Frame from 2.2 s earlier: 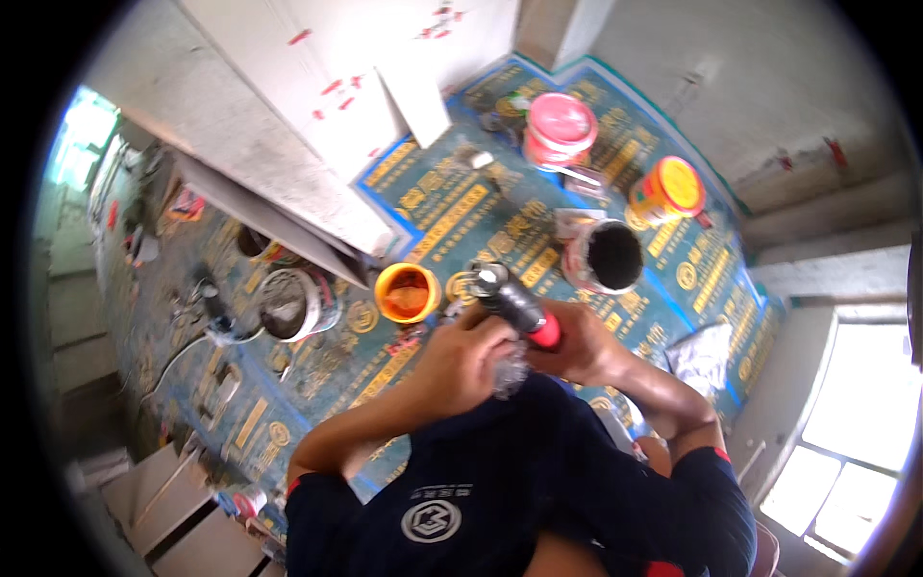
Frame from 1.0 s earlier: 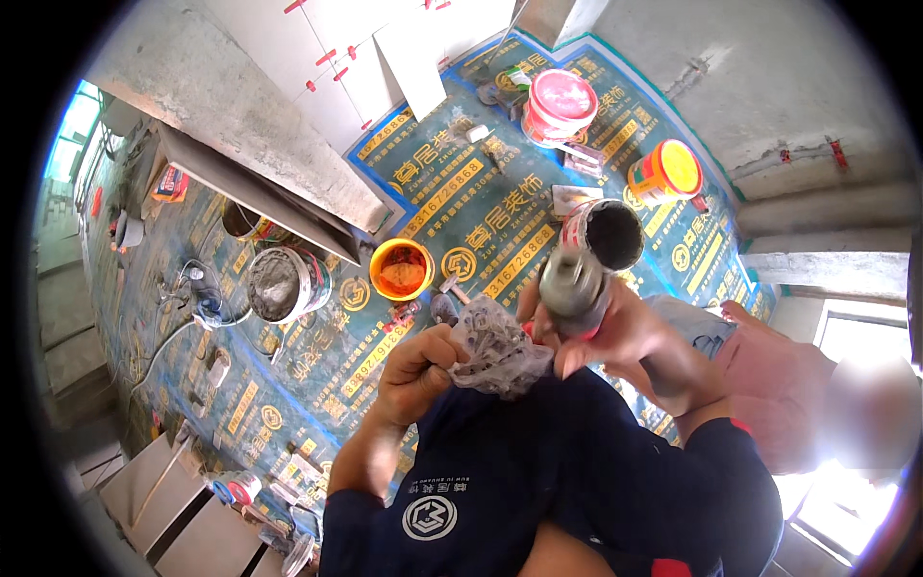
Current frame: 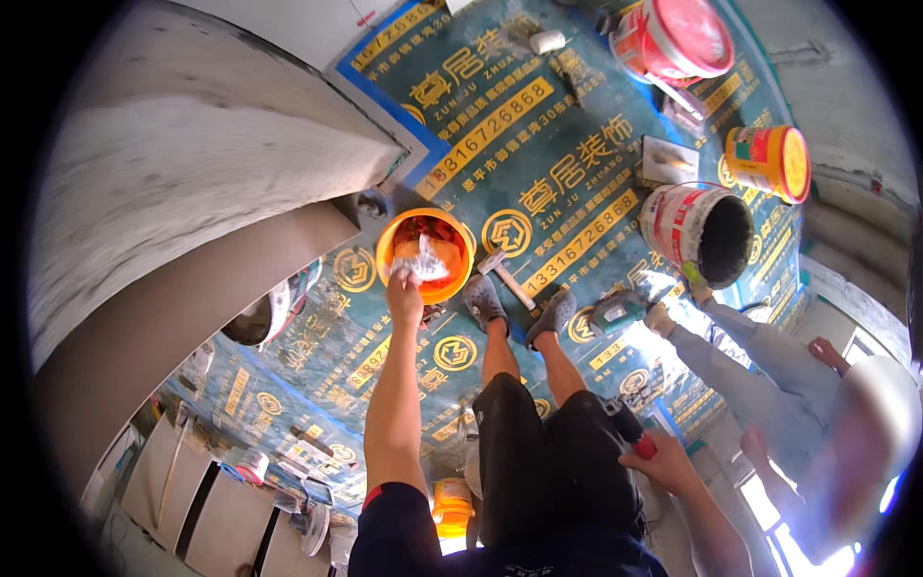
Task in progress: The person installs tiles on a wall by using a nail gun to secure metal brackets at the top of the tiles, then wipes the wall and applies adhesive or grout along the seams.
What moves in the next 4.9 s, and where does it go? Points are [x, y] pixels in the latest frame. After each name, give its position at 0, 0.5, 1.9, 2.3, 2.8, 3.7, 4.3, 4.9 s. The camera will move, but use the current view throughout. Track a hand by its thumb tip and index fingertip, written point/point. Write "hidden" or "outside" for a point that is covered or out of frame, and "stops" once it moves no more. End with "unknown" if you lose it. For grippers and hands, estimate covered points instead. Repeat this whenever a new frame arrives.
red and black nail gun: [639, 440] [651, 396] [632, 388] [624, 390] [620, 385] [573, 316] [612, 327] [849, 179]
handful of metal nails: hidden hidden hidden hidden [429, 239] [480, 279] hidden hidden
left hand: [411, 274]/[412, 276] [444, 248]/[446, 238] [447, 242]/[441, 230] [443, 233]/[440, 226] [438, 238]/[437, 237] [470, 274]/[475, 276] [556, 306]/[577, 293] [709, 121]/[724, 148]
right hand: [623, 461]/[638, 454] [634, 408]/[646, 404] [615, 398]/[626, 399] [608, 400]/[621, 401] [603, 395]/[617, 395] [549, 330]/[560, 324] [589, 346]/[608, 320] [853, 211]/[836, 188]

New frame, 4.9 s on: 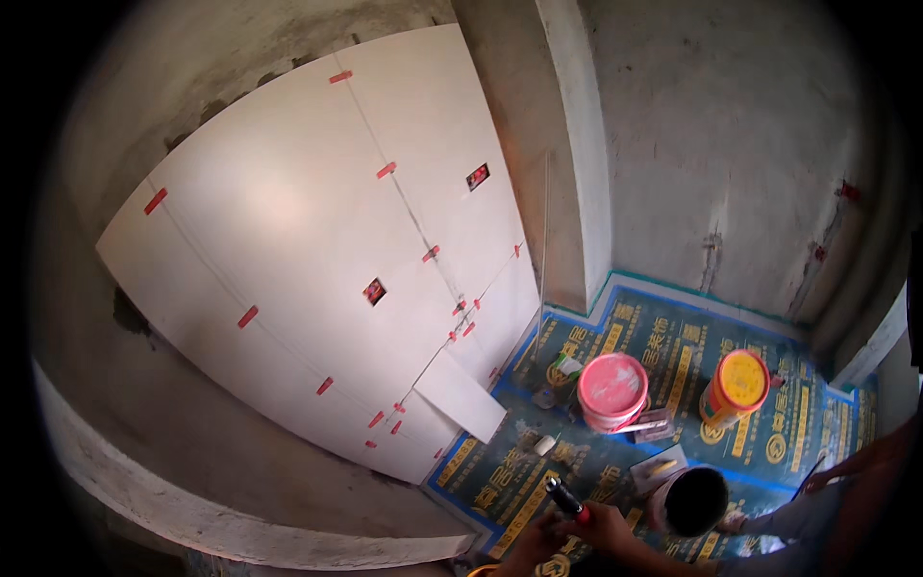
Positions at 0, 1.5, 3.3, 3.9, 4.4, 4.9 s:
red and black nail gun: [575, 509] [638, 234] [544, 150] [514, 117] [499, 54] [474, 32]
handful of metal nails: hidden [568, 207] hidden [488, 117] hidden hidden
left hand: [548, 512]/[559, 518] [564, 201]/[567, 204] [520, 134]/[532, 147] [470, 104]/[488, 112] [476, 138]/[485, 143] [509, 267]/[513, 267]
right hand: [564, 527]/[574, 516] [648, 236]/[654, 240] [568, 162]/[565, 175] [558, 143]/[549, 135] [522, 64]/[522, 66] [494, 36]/[490, 39]

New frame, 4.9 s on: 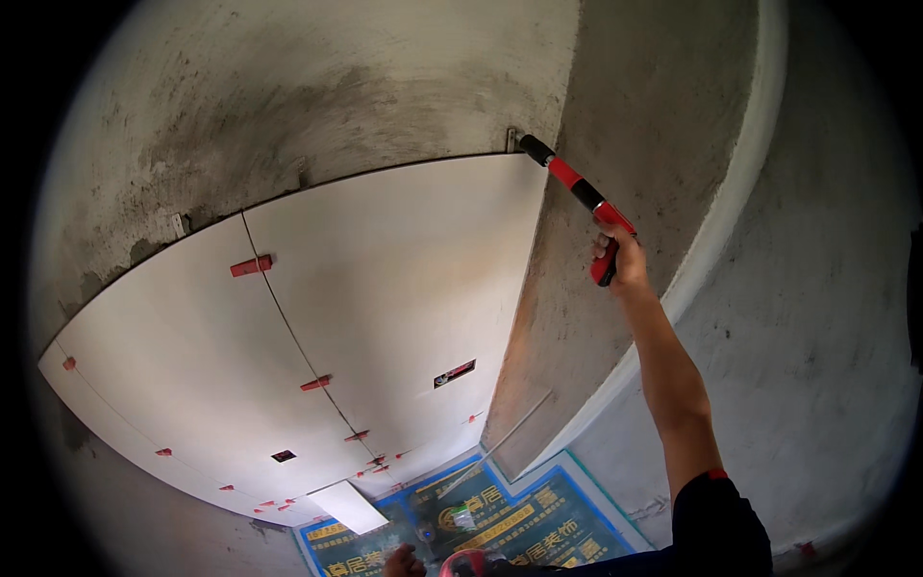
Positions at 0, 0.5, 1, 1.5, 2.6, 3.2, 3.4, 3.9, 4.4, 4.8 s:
red and black nail gun: [584, 192] [581, 175] [590, 166] [571, 162] [649, 412] [523, 541] [495, 558] [461, 560] [500, 532] [515, 531]
handful of metal nails: hidden hidden hidden [529, 240] hidden hidden hidden hidden outside outside
left hand: [407, 546]/[413, 542] [410, 532]/[417, 528] [417, 513]/[423, 512] [517, 200]/[526, 232] [471, 510]/[478, 513] [448, 536]/[464, 545] [434, 552]/[454, 563] [399, 567]/[418, 570] [426, 576]/[438, 574] [393, 574]/[392, 568]
right hand: [607, 227]/[599, 221] [611, 204]/[602, 202] [620, 185]/[616, 192] [589, 184]/[594, 191] [675, 463]/[662, 458] [584, 543]/[570, 542] [543, 558]/[541, 554] [512, 556]/[507, 552] [547, 535]/[541, 530] [565, 536]/[552, 534]

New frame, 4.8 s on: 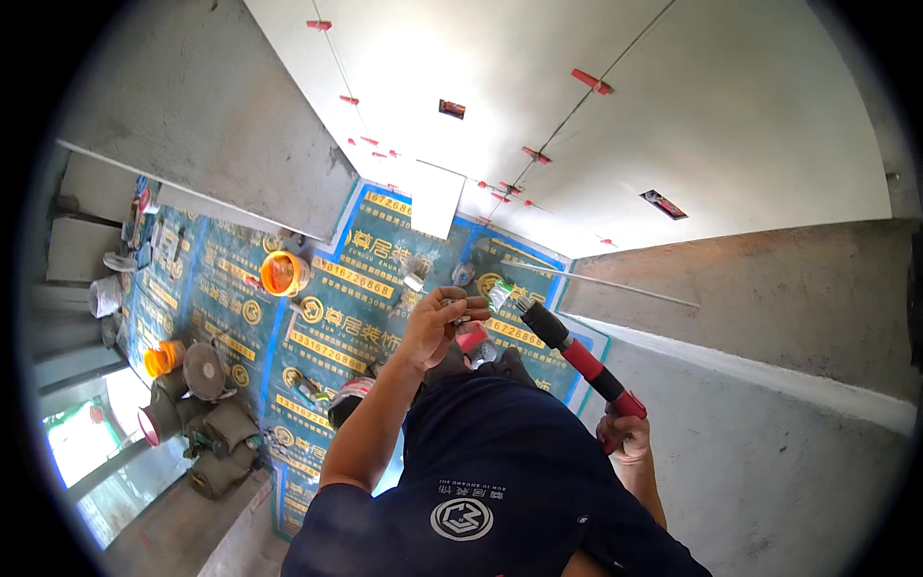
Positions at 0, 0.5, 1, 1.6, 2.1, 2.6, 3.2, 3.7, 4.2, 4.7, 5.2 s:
red and black nail gun: [593, 372] [584, 370] [582, 374] [585, 374] [587, 363] [589, 355] [605, 349] [809, 286] [871, 128] hidden hidden
handful of metal nails: [464, 317] [476, 295] [484, 291] hidden hidden hidden [542, 286] hidden hidden hidden hidden
left hand: [464, 302]/[467, 296] [481, 280]/[492, 268] [485, 263]/[497, 267] [504, 271]/[505, 264] [509, 253]/[532, 262] [533, 254]/[562, 261] [552, 235]/[590, 225] [492, 289]/[497, 293] [476, 285]/[478, 289] [477, 267]/[479, 274] [708, 137]/[715, 168]
right hand: [618, 422]/[609, 407] [611, 426]/[601, 409] [609, 432]/[599, 412] [610, 433]/[601, 414] [609, 426]/[600, 404] [612, 416]/[598, 397] [617, 419]/[603, 395] [768, 363]/[768, 336] [869, 192]/[863, 183] [884, 182]/[876, 177] unknown

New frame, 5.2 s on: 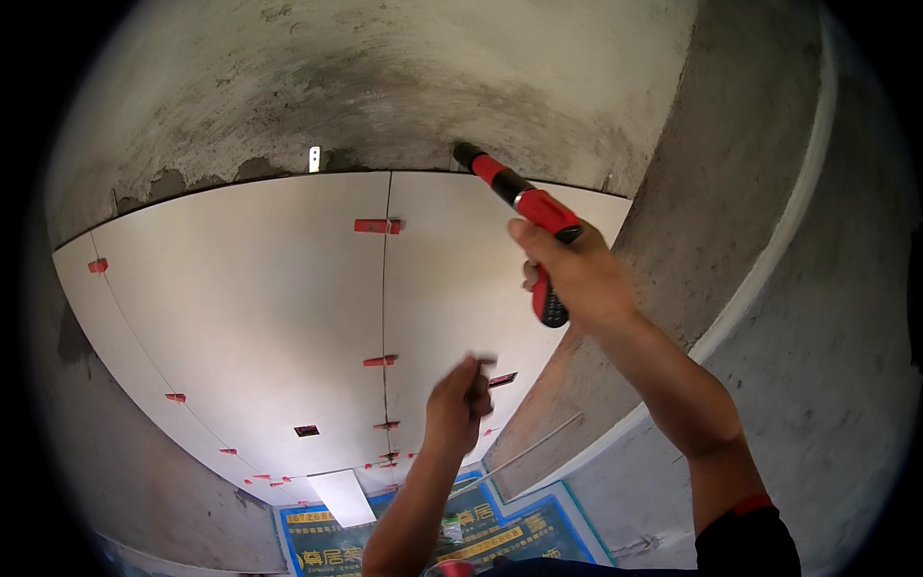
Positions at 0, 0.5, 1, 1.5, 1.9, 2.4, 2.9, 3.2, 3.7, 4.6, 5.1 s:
red and black nail gun: [525, 201] [503, 206] [535, 188] [532, 186] [508, 191] [499, 535] outside outside [478, 541] [469, 550] [481, 551]
left hand: [467, 359]/[486, 371] [487, 217]/[514, 245] [501, 150]/[529, 187] [506, 150]/[515, 177] [496, 161]/[521, 192] [385, 495]/[429, 496] outside outside outside outside [351, 565]/[360, 561]
right hand: [521, 227]/[528, 236] [503, 235]/[509, 239] [522, 213]/[516, 223] [502, 208]/[501, 214] [507, 221]/[506, 220] [550, 563]/[543, 544] outside [527, 573]/[522, 565] [523, 548]/[521, 540] [534, 554]/[523, 545] [547, 556]/[535, 546]

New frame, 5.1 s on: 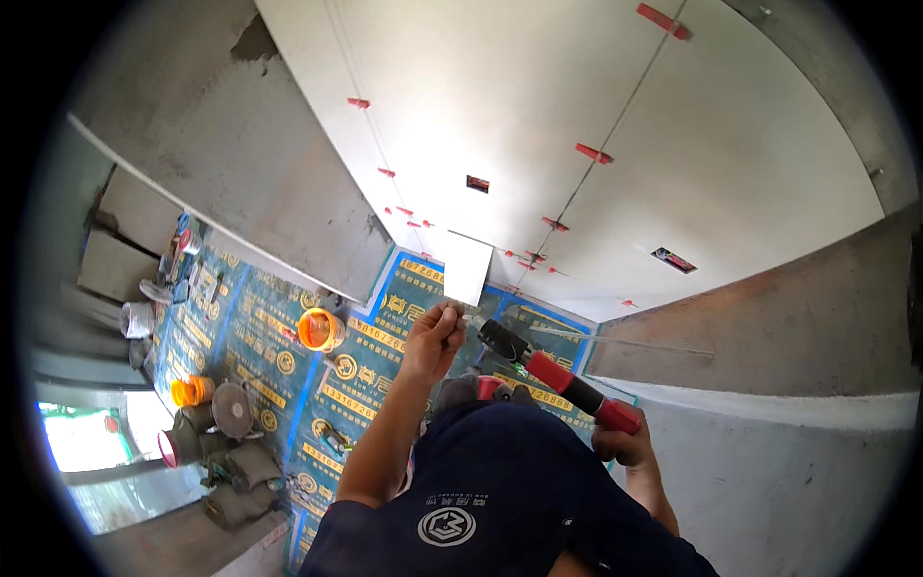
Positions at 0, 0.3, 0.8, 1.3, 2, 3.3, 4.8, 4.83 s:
red and black nail gun: [565, 384] [547, 382] [580, 398] [564, 359] [561, 331] [690, 0] outside outside
left hand: [453, 308]/[464, 310] [446, 322]/[446, 327] [523, 277]/[522, 279] [542, 262]/[548, 244] [486, 194]/[511, 211] [443, 290]/[452, 302] outside outside
right hand: [604, 437]/[604, 420] [588, 427]/[587, 404] [574, 445]/[570, 435] [569, 453]/[572, 436] [556, 398]/[559, 380] [708, 70]/[706, 72] outside outside

